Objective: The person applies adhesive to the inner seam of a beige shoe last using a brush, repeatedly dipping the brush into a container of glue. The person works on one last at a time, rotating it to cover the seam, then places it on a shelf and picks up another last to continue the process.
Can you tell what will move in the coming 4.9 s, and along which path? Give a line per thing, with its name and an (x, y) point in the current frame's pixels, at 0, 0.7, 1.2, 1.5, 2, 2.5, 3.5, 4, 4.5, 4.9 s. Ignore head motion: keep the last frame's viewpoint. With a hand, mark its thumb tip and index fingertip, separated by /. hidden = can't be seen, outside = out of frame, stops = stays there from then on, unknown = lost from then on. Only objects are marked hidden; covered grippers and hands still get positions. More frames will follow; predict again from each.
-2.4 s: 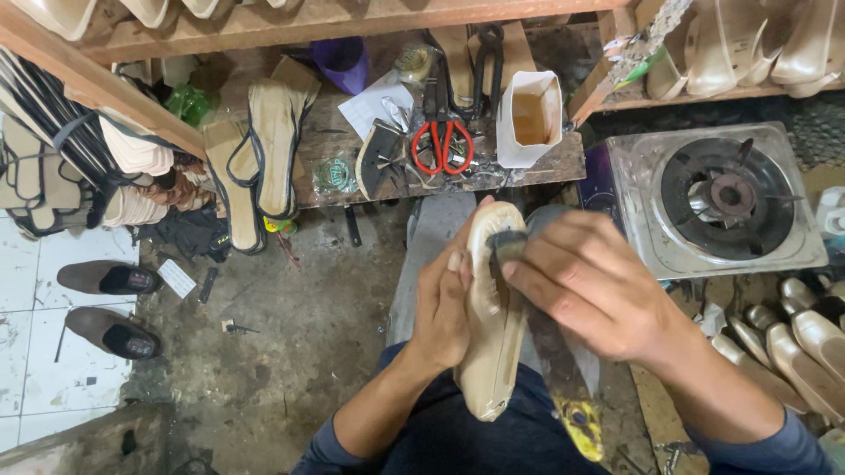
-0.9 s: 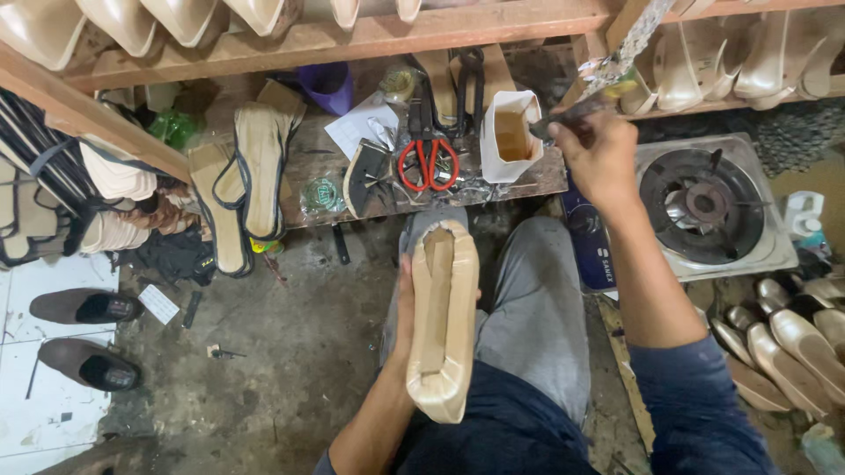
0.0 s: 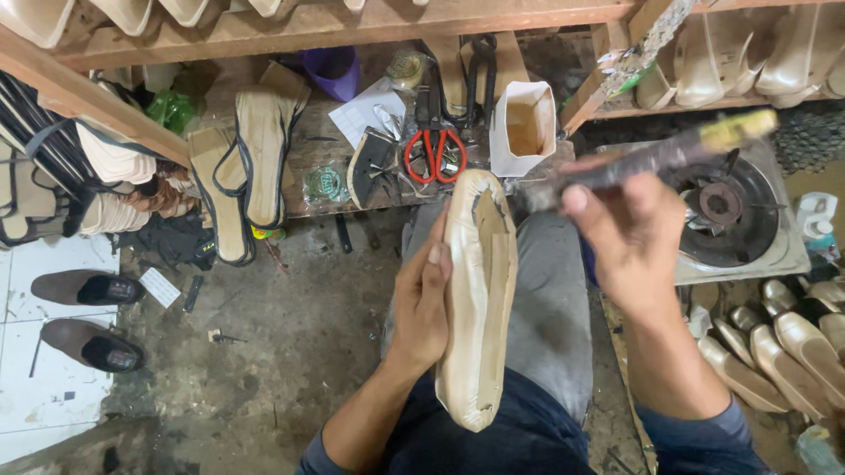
beige shoe on a last: (477, 301) (486, 322) (489, 329) (485, 330) (488, 331) (487, 329) (477, 317) (481, 320) (486, 314) (495, 318)
glue brush with yellow-tipped handle: (647, 160) (643, 254) (651, 260) (633, 315) (621, 312) (600, 335) (573, 375) (572, 362) (626, 267) (642, 184)
left hand: (435, 251)/(450, 211) (456, 282)/(466, 219) (459, 279)/(473, 225) (454, 275)/(471, 224) (459, 275)/(476, 223) (460, 263)/(477, 216) (442, 243)/(466, 209) (446, 246)/(472, 211) (454, 268)/(477, 210) (472, 276)/(491, 219)
right hand: (572, 198)/(573, 179) (549, 256)/(553, 236) (558, 248)/(561, 231) (563, 276)/(567, 259) (550, 270)/(550, 251) (530, 303)/(536, 260) (540, 338)/(515, 297) (543, 330)/(522, 285) (542, 301)/(541, 275) (573, 250)/(573, 231)

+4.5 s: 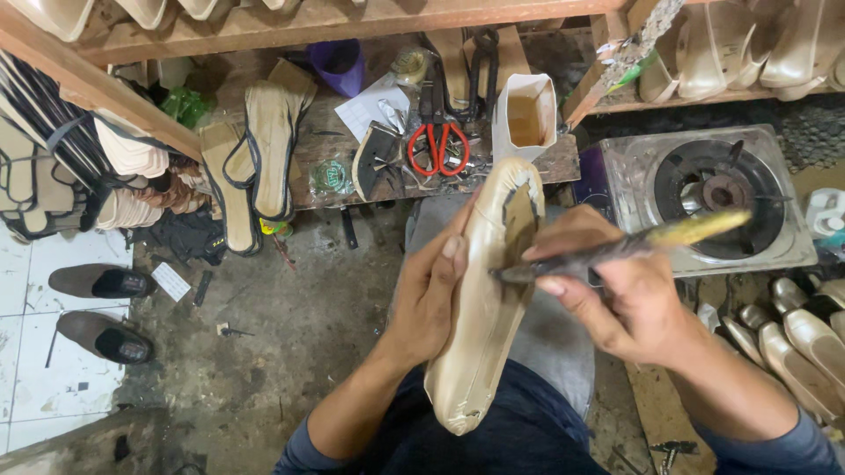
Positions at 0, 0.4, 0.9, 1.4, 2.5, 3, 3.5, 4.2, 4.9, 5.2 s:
beige shoe on a last: (483, 297) (493, 301) (484, 303) (454, 294) (470, 256) (478, 263) (479, 264) (481, 261) (475, 255) (476, 253)
glue brush with yellow-tipped handle: (621, 248) (636, 167) (623, 238) (570, 96) (609, 229) (616, 250) (612, 253) (606, 269) (588, 302) (588, 299)
left hand: (452, 251)/(476, 197) (470, 258)/(489, 205) (447, 253)/(472, 207) (411, 271)/(442, 225) (444, 256)/(449, 199) (453, 268)/(451, 203) (453, 269)/(451, 204) (454, 262)/(454, 205) (448, 256)/(446, 198) (448, 255)/(446, 197)
right hand: (538, 283)/(537, 258) (570, 234)/(569, 215) (552, 214)/(558, 198) (545, 121)/(550, 108) (537, 227)/(538, 202) (546, 233)/(542, 215) (543, 235)/(543, 216) (532, 240)/(537, 218) (534, 283)/(527, 253) (537, 293)/(527, 247)

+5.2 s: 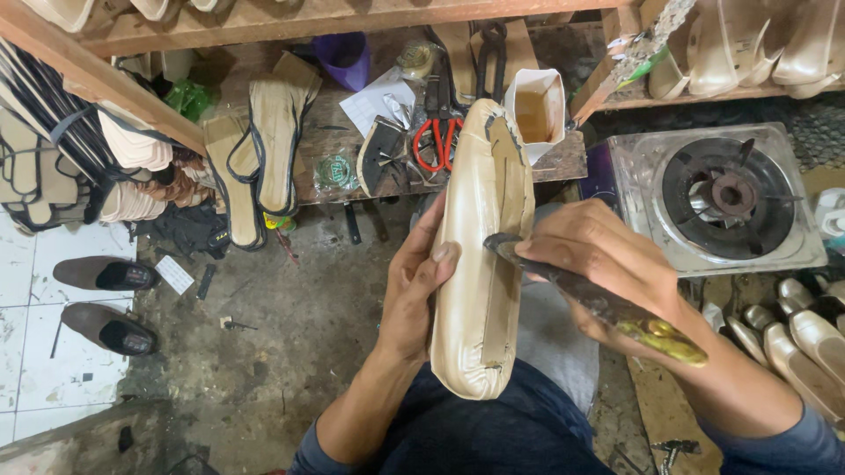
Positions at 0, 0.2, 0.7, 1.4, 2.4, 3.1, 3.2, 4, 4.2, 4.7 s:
beige shoe on a last: (481, 251) (474, 244) (474, 240) (477, 239) (464, 241) (507, 215) (512, 215) (444, 234) (439, 228) (485, 206)
glue brush with yellow-tipped handle: (594, 300) (580, 334) (586, 349) (613, 242) (536, 352) (616, 210) (627, 200) (554, 103) (565, 86) (622, 247)
left hand: (452, 252)/(450, 194) (446, 248)/(443, 191) (444, 239)/(441, 190) (445, 244)/(446, 186) (415, 240)/(451, 202) (469, 329)/(432, 194) (489, 282)/(444, 193) (424, 275)/(395, 232) (431, 274)/(400, 231) (490, 262)/(452, 226)
right hand: (542, 292)/(533, 246) (541, 349)/(524, 275) (530, 335)/(513, 278) (531, 273)/(527, 256) (509, 354)/(497, 332) (576, 201)/(566, 173) (582, 198)/(573, 170) (534, 128)/(547, 118) (550, 123)/(569, 114) (537, 245)/(551, 220)

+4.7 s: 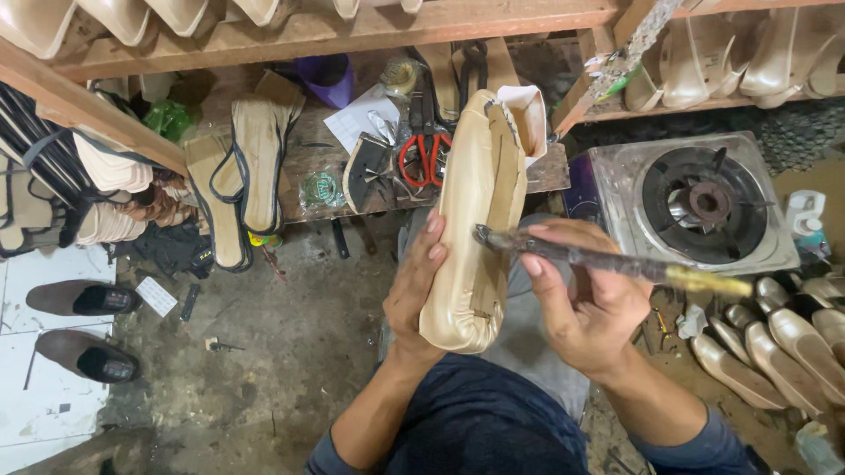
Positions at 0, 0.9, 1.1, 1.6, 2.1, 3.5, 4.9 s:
beige shoe on a last: (475, 222) (484, 238) (478, 235) (476, 233) (476, 231) (480, 233) (467, 219)
glue brush with yellow-tipped handle: (611, 261) (630, 188) (608, 207) (609, 262) (608, 292) (611, 299) (615, 252)
left hand: (482, 277)/(443, 243) (485, 293)/(459, 263) (480, 289)/(455, 259) (481, 291)/(452, 257) (479, 285)/(456, 252) (484, 284)/(462, 245) (463, 266)/(443, 237)
right hand: (529, 260)/(541, 236) (552, 229)/(556, 209) (541, 250)/(541, 230) (535, 287)/(536, 265) (526, 319)/(528, 295) (525, 315)/(524, 293) (533, 262)/(543, 237)

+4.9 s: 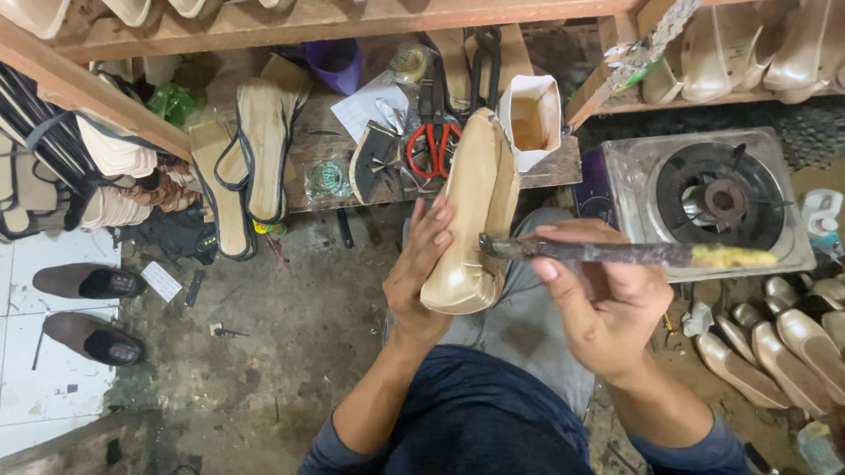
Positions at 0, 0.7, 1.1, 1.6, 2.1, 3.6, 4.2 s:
beige shoe on a last: (474, 214) (484, 232) (486, 236) (500, 255) (504, 266) (510, 307) (493, 304)
glue brush with yellow-tipped handle: (626, 252) (637, 217) (638, 265) (658, 341) (655, 345) (656, 330) (629, 295)
left hand: (468, 261)/(449, 232) (483, 287)/(465, 261) (486, 287)/(467, 256) (494, 292)/(477, 248) (489, 292)/(480, 243) (495, 333)/(490, 264) (456, 299)/(454, 233)
right hand: (540, 259)/(552, 234) (557, 261)/(557, 238) (547, 303)/(547, 276) (558, 327)/(554, 301) (555, 316)/(556, 294) (555, 296)/(557, 277) (538, 265)/(556, 245)

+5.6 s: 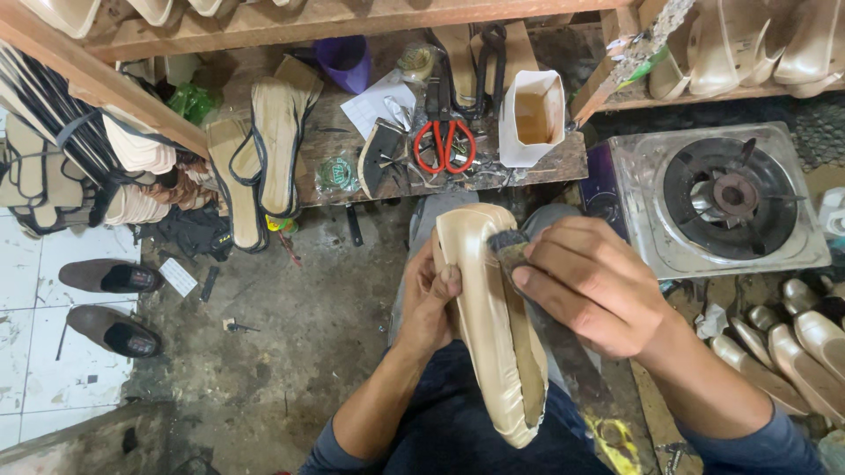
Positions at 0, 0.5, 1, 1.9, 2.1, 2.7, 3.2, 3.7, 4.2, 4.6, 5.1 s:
beige shoe on a last: (491, 321) (491, 334) (489, 337) (485, 335) (484, 337) (482, 337) (467, 311) (453, 292) (471, 280) (477, 288) (481, 286)
glue brush with yellow-tipped handle: (568, 354) (556, 350) (559, 342) (555, 359) (559, 347) (624, 183) (628, 123) (552, 105) (605, 201) (598, 235) (575, 265)
left hand: (452, 275)/(464, 226) (446, 271)/(472, 232) (449, 257)/(480, 242) (443, 247)/(474, 245) (442, 250)/(476, 251) (453, 268)/(482, 231) (418, 229)/(473, 225) (416, 250)/(467, 241) (432, 237)/(461, 207) (440, 248)/(463, 211) (442, 251)/(464, 211)
right hand: (524, 298)/(521, 266) (524, 297)/(520, 264) (526, 295)/(522, 259) (522, 313)/(510, 278) (530, 309)/(517, 270) (555, 246)/(556, 222) (553, 169)/(556, 152) (538, 130)/(550, 121) (536, 217)/(546, 193) (535, 229)/(539, 206) (524, 254)/(527, 233)

